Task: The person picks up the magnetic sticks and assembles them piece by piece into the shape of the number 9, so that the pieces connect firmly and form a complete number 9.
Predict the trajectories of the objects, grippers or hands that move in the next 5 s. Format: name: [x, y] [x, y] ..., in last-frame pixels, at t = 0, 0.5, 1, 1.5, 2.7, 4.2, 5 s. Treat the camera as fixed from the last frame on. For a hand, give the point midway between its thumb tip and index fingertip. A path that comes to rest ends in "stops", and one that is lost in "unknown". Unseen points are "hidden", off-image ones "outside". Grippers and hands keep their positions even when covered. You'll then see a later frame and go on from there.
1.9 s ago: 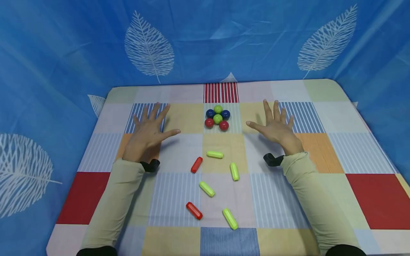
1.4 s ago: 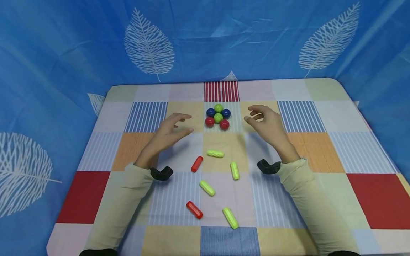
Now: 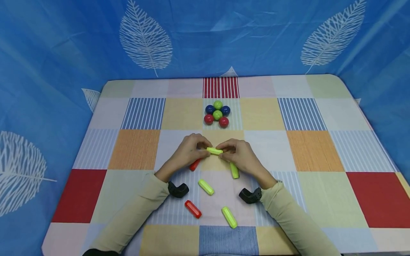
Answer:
lime green magnetic stick: [215, 151] [215, 133] stops
red magnetic ball: [224, 122] [224, 122] [224, 122] [224, 122] [224, 122] [237, 128] [229, 135]
left hand: [212, 150] [212, 133] [211, 133] [212, 135] stops
right hand: [220, 152] [222, 133] [219, 133] [221, 135] [229, 118] [238, 127] [229, 135]

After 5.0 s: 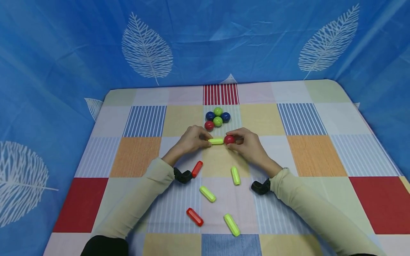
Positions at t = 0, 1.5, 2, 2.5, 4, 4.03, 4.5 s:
red magnetic ball: [209, 126] [209, 126] [209, 126] [209, 126] [203, 142] stops
left hand: [213, 142] [211, 131] [210, 124] [211, 125] [204, 141] stops

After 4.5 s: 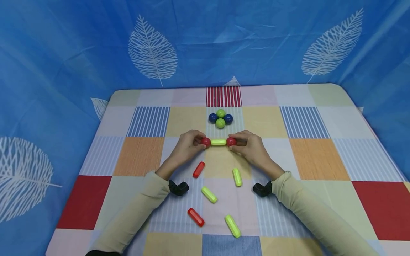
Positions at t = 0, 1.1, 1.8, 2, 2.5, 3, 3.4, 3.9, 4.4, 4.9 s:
red magnetic stick: [199, 169] [199, 169] [199, 168] [198, 168] [199, 163] [201, 152] [202, 152] [203, 154] stops
left hand: [207, 141] [202, 142] [201, 169] [203, 169] [202, 162] [204, 151] [205, 151] [205, 150] stops

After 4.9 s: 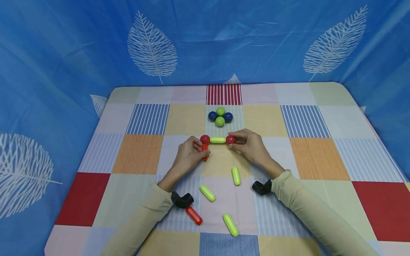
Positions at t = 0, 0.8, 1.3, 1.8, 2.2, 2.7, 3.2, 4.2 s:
blue magnetic ball: [212, 116] [212, 116] [212, 116] [213, 116] [213, 116] [209, 116] [197, 121] [191, 131]
left hand: [207, 150] [206, 148] [211, 118] [213, 113] [216, 113] [211, 113] [199, 118] [192, 129]

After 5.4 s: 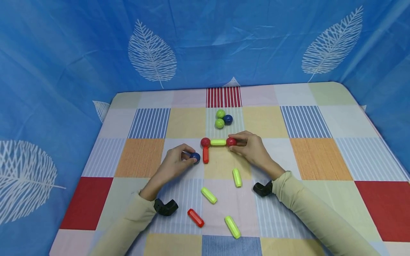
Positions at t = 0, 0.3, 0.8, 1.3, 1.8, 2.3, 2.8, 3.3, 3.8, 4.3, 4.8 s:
blue magnetic ball: [195, 158] [198, 165] [202, 167] [201, 167] [201, 167] [201, 167] [203, 168] [204, 166] stops
left hand: [197, 157] [200, 164] [204, 167] [203, 166] [203, 166] [203, 166] [205, 167] [207, 166] stops

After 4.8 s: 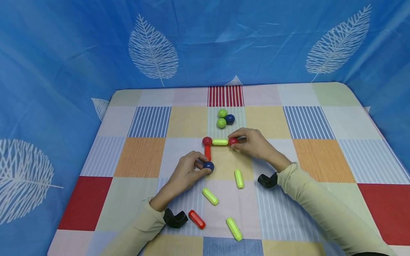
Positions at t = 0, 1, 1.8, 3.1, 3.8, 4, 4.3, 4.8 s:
lime green magnetic stick: [239, 178] [239, 178] [239, 178] [239, 179] [240, 177] [240, 177] [240, 175] [239, 163]
left hand: [211, 167] [205, 148] [212, 139] stops
right hand: [231, 142] [231, 142] [232, 142] [243, 177] [241, 177] [239, 177] [239, 176] [238, 164]

